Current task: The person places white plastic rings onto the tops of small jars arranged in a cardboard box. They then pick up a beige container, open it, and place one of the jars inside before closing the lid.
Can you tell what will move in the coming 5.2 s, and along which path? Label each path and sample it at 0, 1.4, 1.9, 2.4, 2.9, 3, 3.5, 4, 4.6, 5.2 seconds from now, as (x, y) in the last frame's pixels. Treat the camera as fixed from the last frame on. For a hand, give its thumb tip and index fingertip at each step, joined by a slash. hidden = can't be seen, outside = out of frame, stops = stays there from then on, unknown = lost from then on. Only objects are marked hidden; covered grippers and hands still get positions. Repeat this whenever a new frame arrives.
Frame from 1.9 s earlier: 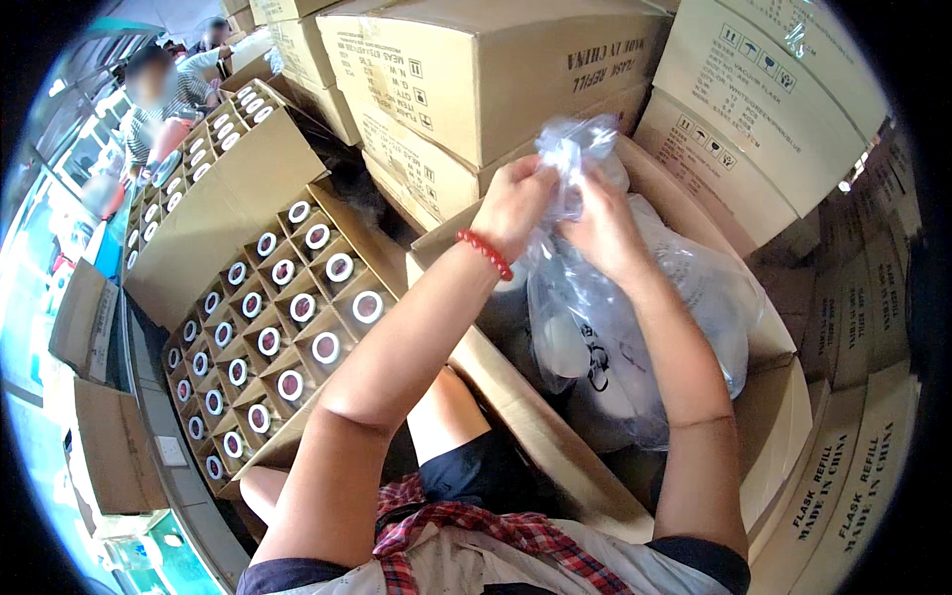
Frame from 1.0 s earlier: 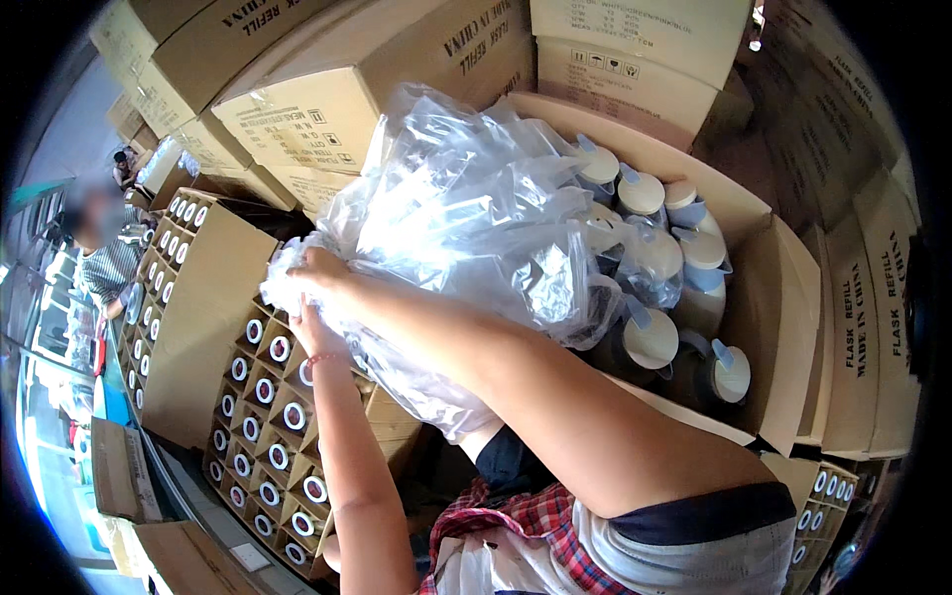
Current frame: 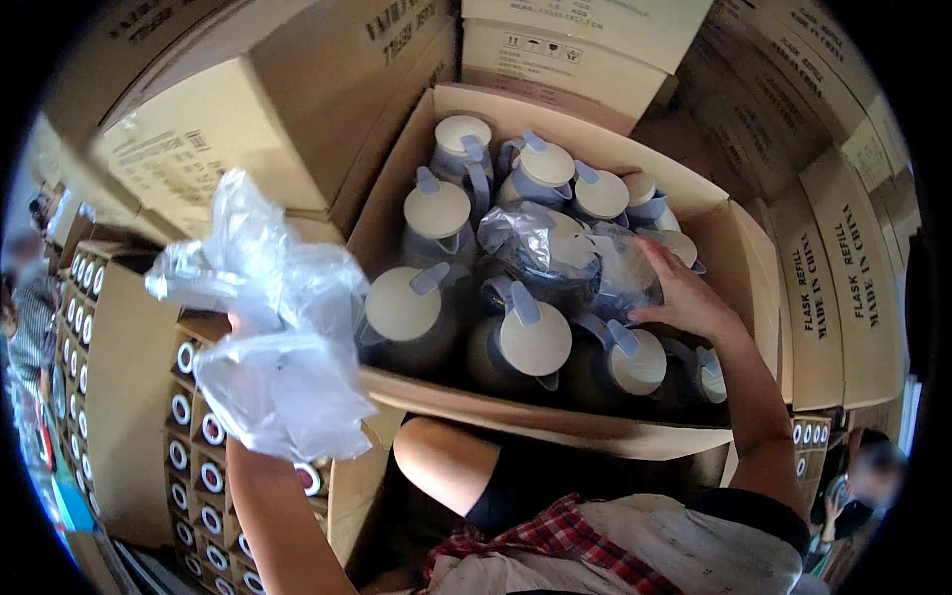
bunch of clear plastic bags: (275, 327) (280, 369) (280, 369) (300, 348) (294, 384) stops
clear plastic bag: (622, 272) (492, 302) (200, 309) hidden hidden hidden hidden hidden hidden hidden
clear plastic bag: (535, 245) (535, 245) (535, 245) (540, 212) (364, 315) (325, 264) (280, 304) (168, 372) stops
beige flask jug body: (696, 378) (696, 378) (696, 378) (696, 378) (696, 378) (696, 378) (713, 378) (733, 340) outside outside
left hand: (257, 384)/(245, 375) (251, 384)/(225, 359) (166, 339)/(162, 329) (288, 347)/(281, 342) (234, 331)/(228, 336) (178, 320)/(177, 310) (323, 329)/(314, 327) (272, 392)/(255, 373) outside outside
right hand: (640, 298)/(643, 243) (443, 272)/(415, 249) (276, 358)/(243, 323) (600, 229)/(591, 224) (514, 327)/(455, 292) (587, 300)/(538, 257) (685, 352)/(678, 328) (803, 298)/(797, 268) (433, 563)/(407, 551) outside

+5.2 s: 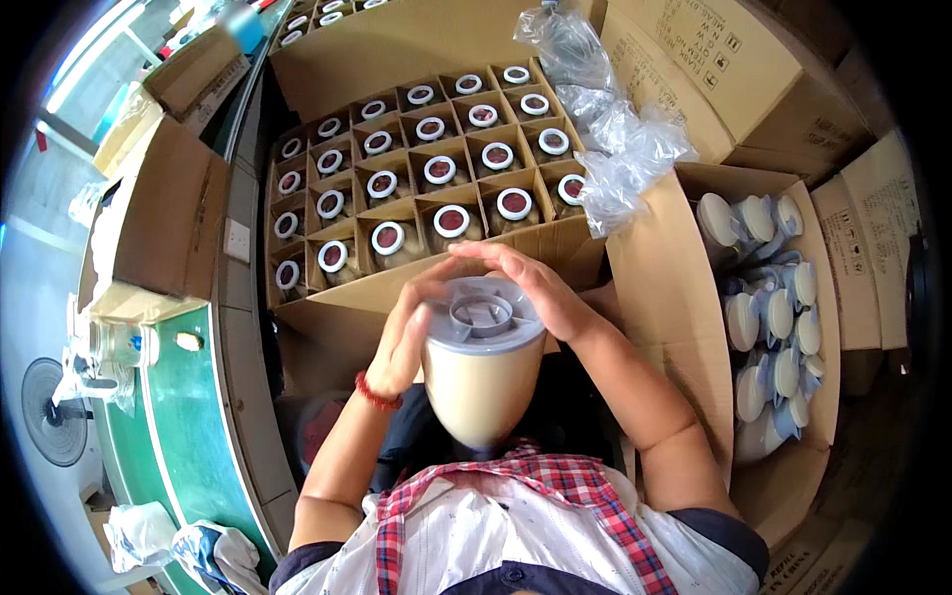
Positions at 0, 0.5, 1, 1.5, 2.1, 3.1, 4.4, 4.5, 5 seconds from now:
beige flask jug body: (482, 379) (481, 371) (484, 366) (479, 372) (471, 367) (464, 354) stops
round grey screw lid: (482, 314) (474, 311) (482, 300) (469, 297) (462, 295) (346, 212) (333, 202) (334, 206) (328, 210)
silvery glass flask liner with white ring: (515, 208) (515, 208) (515, 208) (515, 208) (515, 208) hidden (511, 206) (513, 206) (510, 188)
left hand: (423, 306)/(451, 290) (363, 281)/(390, 256) (512, 383)/(512, 270) (484, 377)/(460, 279) (413, 303)/(430, 247) (346, 225)/(331, 205) (320, 233)/(342, 217) (326, 237)/(351, 219) (365, 214)/(400, 200)
right hand: (506, 258)/(457, 259) (477, 256)/(449, 258) (456, 208)/(436, 222) (460, 221)/(425, 229) (476, 217)/(438, 230) (391, 222)/(372, 168) (518, 214)/(521, 198) (524, 222)/(526, 206) (518, 188)/(525, 178)

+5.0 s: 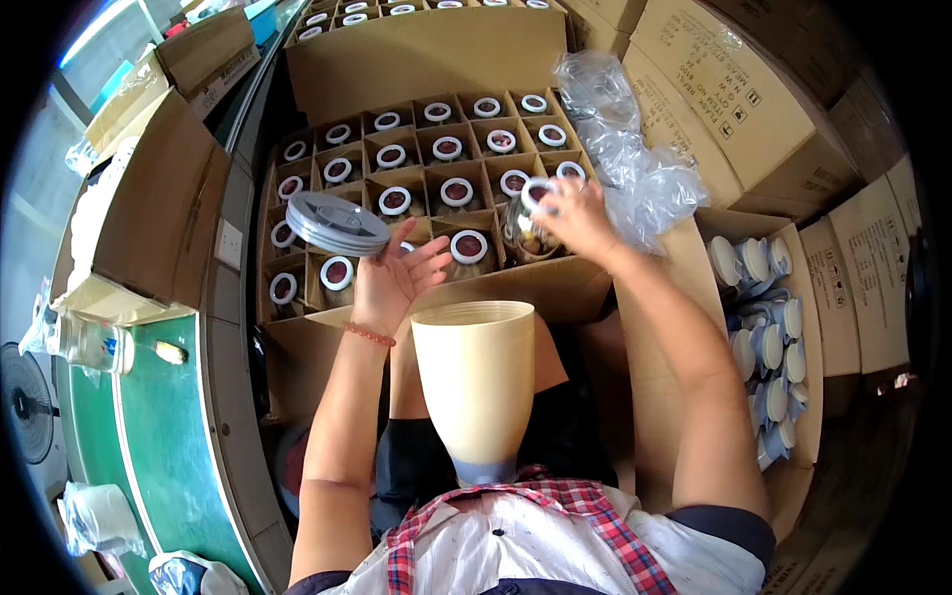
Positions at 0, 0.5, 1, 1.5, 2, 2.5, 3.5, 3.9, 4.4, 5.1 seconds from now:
round grey screw lid: (338, 225) (349, 211) (343, 213) (338, 250) (371, 240) (458, 281) (472, 310) (459, 320) (457, 324) (469, 320)
silvery glass flask liner with white ring: (534, 219) (438, 217) (446, 230) (458, 295) (459, 322) hidden hidden hidden hidden hidden
left hand: (379, 233)/(415, 221) (386, 200)/(440, 183) (377, 209)/(431, 196) (370, 262)/(392, 249) (345, 284)/(348, 257) (401, 285)/(427, 269) (394, 299)/(432, 307) (402, 322)/(429, 319) (413, 333)/(437, 332) (430, 311)/(453, 318)
right hand: (536, 219)/(543, 209) (473, 271)/(467, 254) (479, 179)/(487, 155) (485, 293)/(461, 261) (467, 340)/(498, 313) (519, 246)/(478, 263) (523, 282)/(492, 290) (507, 294)/(485, 290) (499, 294)/(477, 307) (499, 239)/(468, 265)

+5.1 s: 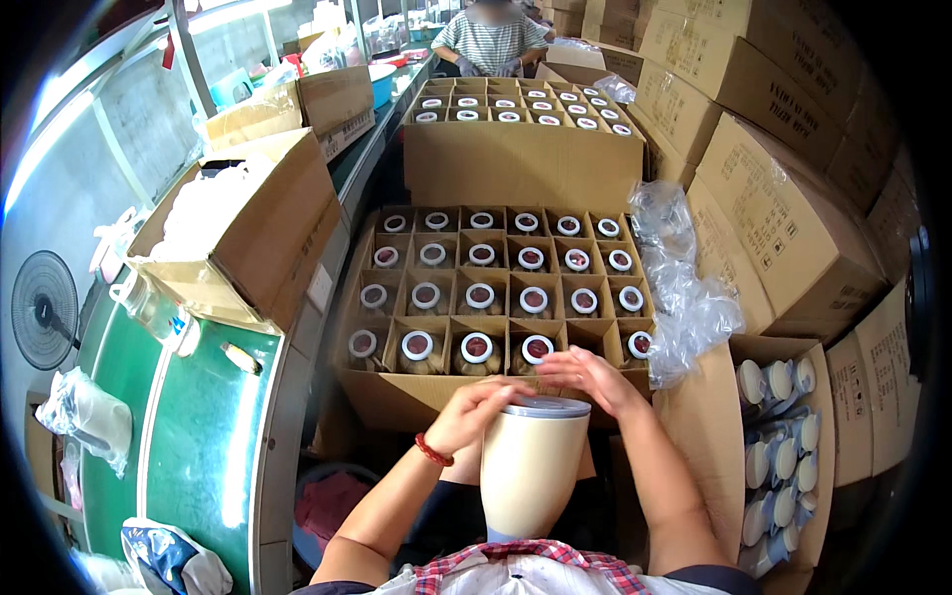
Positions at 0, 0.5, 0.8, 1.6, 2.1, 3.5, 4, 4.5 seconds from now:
beige flask jug body: (528, 473) (528, 475) (535, 482) (526, 479) (525, 483) (543, 487) (535, 518) (567, 562)
round grey screw lid: (540, 406) (533, 416) (555, 414) (531, 420) (528, 429) (546, 428) (542, 468) (575, 547)
left hand: (511, 392)/(527, 403) (483, 407)/(499, 414) (576, 420)/(574, 413) (484, 416)/(502, 422) (474, 410)/(489, 419) (580, 428)/(581, 412) (507, 399)/(524, 395) (594, 456)/(611, 462)
right hand: (575, 345)/(544, 363) (577, 388)/(559, 399) (545, 362)/(512, 391) (573, 393)/(555, 403) (585, 412)/(566, 405) (528, 350)/(492, 375) (585, 456)/(556, 445) (609, 555)/(590, 553)

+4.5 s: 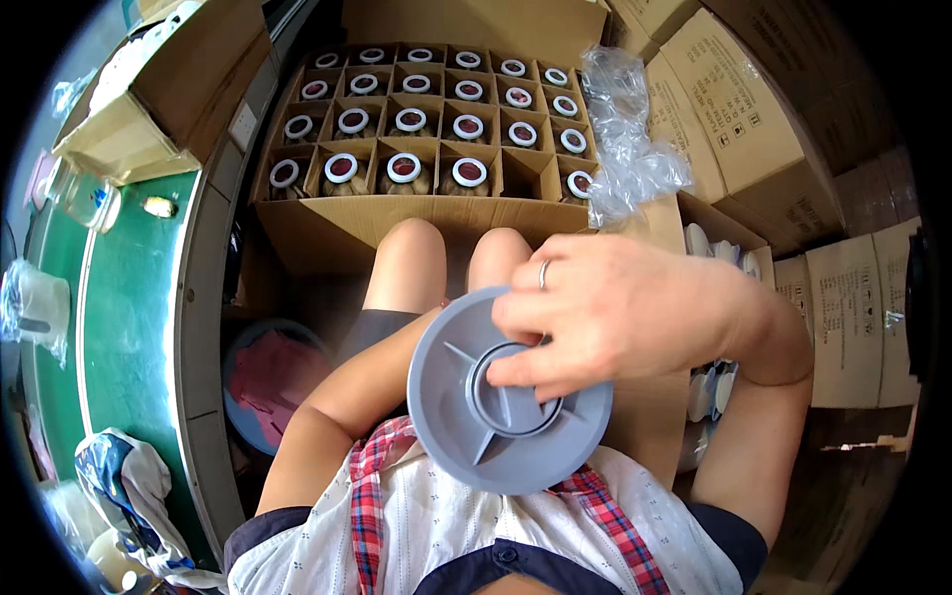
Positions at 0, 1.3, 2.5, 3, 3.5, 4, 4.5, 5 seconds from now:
clear plastic bag: (616, 89) (587, 54) (483, 214) (460, 258) (404, 242) (37, 360) (34, 337) (34, 337)
beige flask jug body: (503, 409) (451, 297) (451, 297) (454, 278) (408, 265) (33, 361) (34, 337) (34, 337)
round grey screw lid: (510, 390) (452, 246) stops
beige flask jug body: (722, 416) (722, 416) (722, 416) (722, 416) (697, 448) (689, 336) (641, 170) (441, 325)
round grey screw lid: hidden hidden hidden hidden hidden hidden (549, 135) (440, 259)
left hand: (527, 272)/(547, 283) (425, 124)/(428, 132) (362, 254)/(373, 255) (373, 380)/(386, 358) (356, 370)/(353, 340) (23, 361)/(23, 370) (86, 163)/(94, 156) (391, 193)/(435, 221)
right hand: (560, 373)/(537, 368) (570, 74)/(571, 76) (527, 299)/(521, 296) (602, 374)/(601, 366) (713, 361)/(730, 337) (731, 311)/(742, 295) (764, 229)/(744, 198) (510, 240)/(507, 196)

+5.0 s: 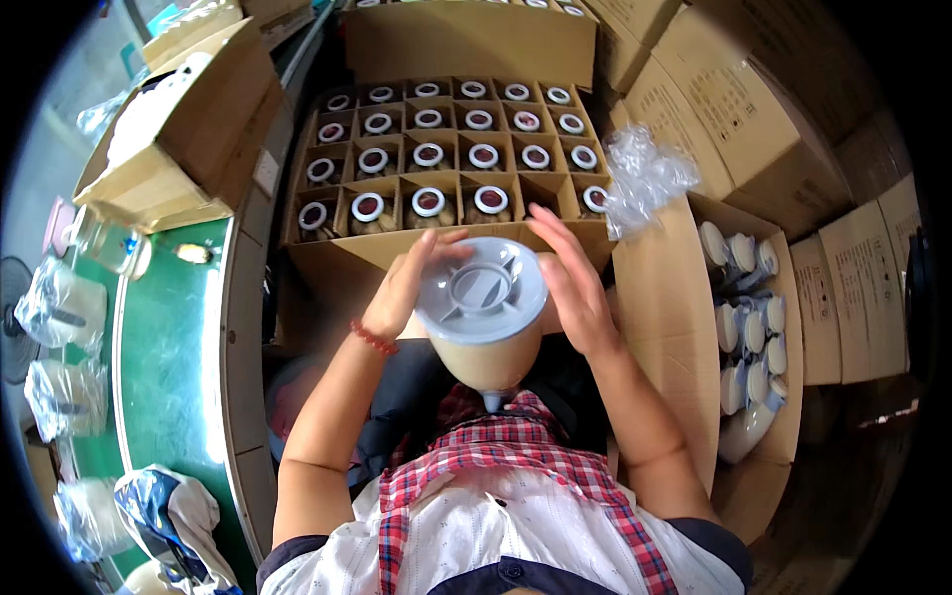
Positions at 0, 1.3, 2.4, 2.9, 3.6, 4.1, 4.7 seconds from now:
beige flask jug body: (488, 350) (513, 285) (493, 310) (499, 303) stops
round grey screw lid: (479, 289) (502, 223) (495, 232) (482, 160) (445, 141) (442, 129) (443, 139)
left hand: (426, 230)/(469, 253) (568, 285)/(551, 216) (426, 194)/(462, 195) (452, 171)/(452, 154) (435, 160)/(426, 147) (435, 159)/(418, 140) (434, 174)/(425, 147)
right hand: (542, 265)/(535, 224) (490, 171)/(446, 193) (535, 179)/(499, 183) (503, 170)/(478, 184) (466, 177)/(473, 133) (464, 188)/(467, 136) (461, 163)/(487, 141)

